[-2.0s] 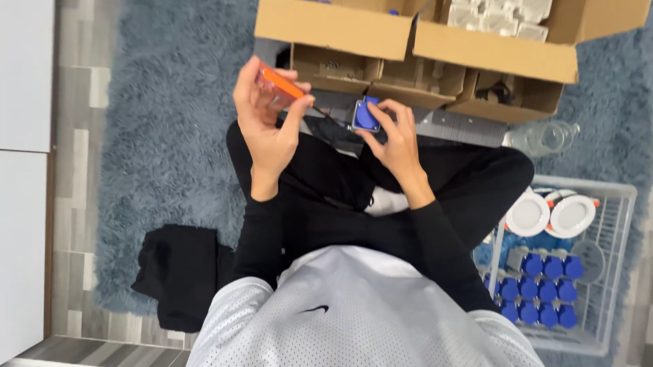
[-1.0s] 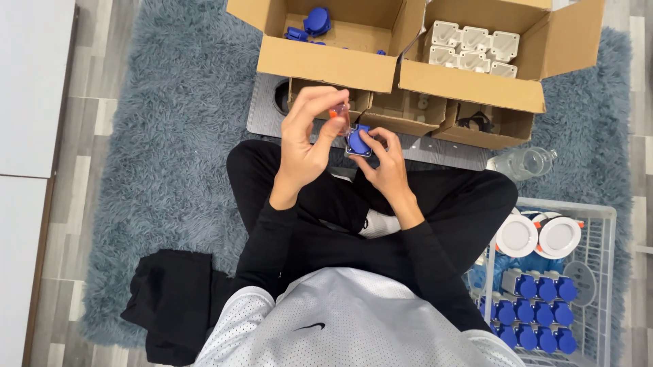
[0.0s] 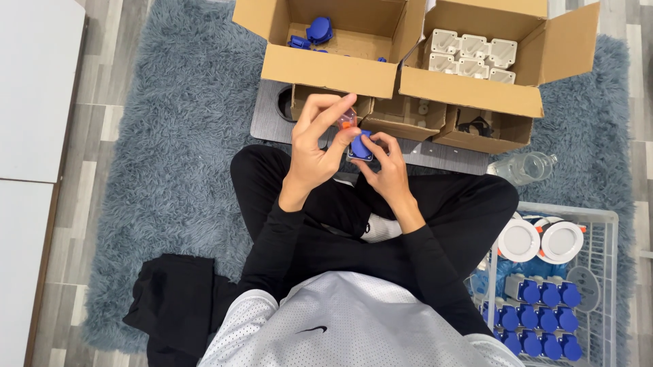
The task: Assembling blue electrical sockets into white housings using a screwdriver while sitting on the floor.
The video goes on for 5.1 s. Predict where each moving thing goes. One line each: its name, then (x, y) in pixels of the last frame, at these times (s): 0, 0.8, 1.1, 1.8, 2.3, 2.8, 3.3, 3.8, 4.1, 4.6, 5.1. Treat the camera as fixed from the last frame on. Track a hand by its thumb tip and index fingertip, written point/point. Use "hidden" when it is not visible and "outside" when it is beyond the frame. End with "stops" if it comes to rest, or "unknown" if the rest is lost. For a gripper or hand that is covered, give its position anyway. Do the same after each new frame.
left hand: (357, 129)/(353, 97) (351, 130)/(362, 102) (354, 131)/(363, 103) (352, 129)/(362, 102) (350, 127)/(358, 100) (351, 126)/(356, 99) (361, 130)/(357, 99) (365, 131)/(355, 98) (347, 125)/(359, 100) (353, 128)/(364, 105) (359, 129)/(364, 101)

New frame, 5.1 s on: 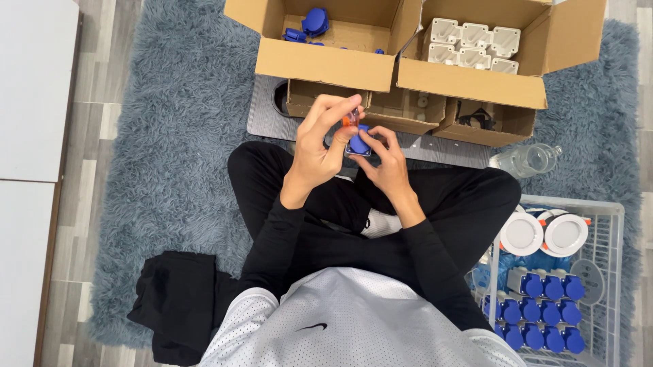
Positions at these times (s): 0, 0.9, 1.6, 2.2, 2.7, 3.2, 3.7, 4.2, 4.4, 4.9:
orange-handled screwdriver: (351, 120) (349, 120) (354, 121) (348, 109) (369, 226) (369, 270) stops
blue socket in white housing: (359, 143) (359, 145) (359, 143) (358, 142) (361, 142) (371, 146) (402, 197) (415, 205) (416, 209) (394, 210)
left hand: (355, 126)/(359, 97) (360, 126)/(352, 95) (345, 119)/(357, 92) (358, 114)/(349, 76) (391, 245)/(401, 219) (386, 232)/(390, 221) (391, 202)/(388, 170) (409, 217)/(406, 179) (402, 199)/(409, 182) (383, 210)/(390, 185)
right hand: (351, 153)/(361, 131) (351, 154)/(362, 134) (351, 154)/(361, 130) (352, 155)/(361, 131) (348, 156)/(366, 130) (355, 160)/(382, 125) (392, 212)/(419, 179) (410, 222)/(435, 189) (412, 225)/(430, 194) (392, 234)/(408, 192)

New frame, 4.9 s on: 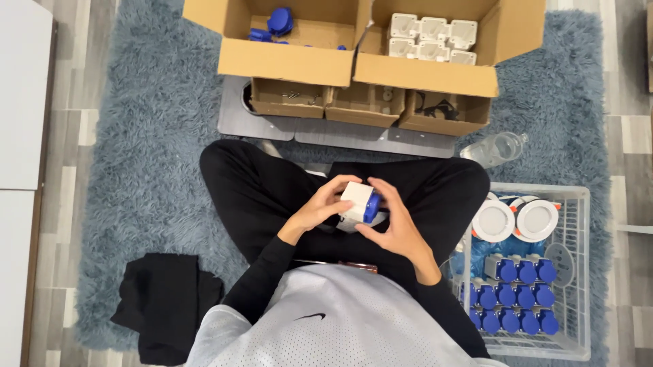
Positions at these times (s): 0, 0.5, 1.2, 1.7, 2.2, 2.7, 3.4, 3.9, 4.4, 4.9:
blue socket in white housing: (360, 203) (341, 195) (338, 189) (342, 197) (353, 219) (362, 235) (375, 283) (374, 271) (351, 212) (346, 185)
left hand: (350, 204)/(358, 179) (337, 209)/(341, 181) (336, 186)/(343, 173) (342, 215)/(344, 181) (345, 204)/(359, 205) (358, 257)/(361, 215) (370, 181)/(349, 183) (354, 217)/(344, 210) (345, 204)/(355, 190) (347, 201)/(348, 169)
right hand: (358, 226)/(371, 184) (343, 211)/(352, 183) (338, 205)/(347, 169) (343, 206)/(351, 180) (351, 234)/(363, 203) (375, 227)/(367, 210) (415, 263)/(377, 256) (383, 263)/(377, 249) (341, 229)/(350, 201) (349, 201)/(360, 167)

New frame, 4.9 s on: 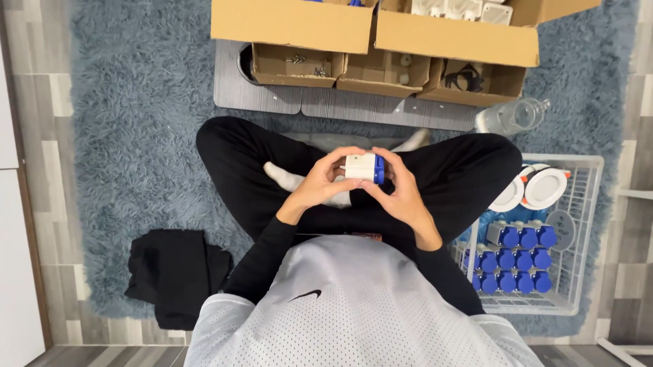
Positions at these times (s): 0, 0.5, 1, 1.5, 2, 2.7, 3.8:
blue socket in white housing: (364, 168) (498, 201) (509, 228) (495, 232) (495, 229) hidden hidden
left hand: (364, 183)/(364, 148) (364, 178)/(365, 159) (354, 169)/(356, 158) (360, 168)/(361, 158) (363, 167)/(367, 155) outside (324, 13)/outside
right hand: (365, 183)/(378, 147) (486, 217)/(515, 197) (504, 227)/(522, 221) (483, 227)/(497, 218) (502, 214)/(520, 210) (499, 134)/(504, 134) (531, 86)/(531, 82)

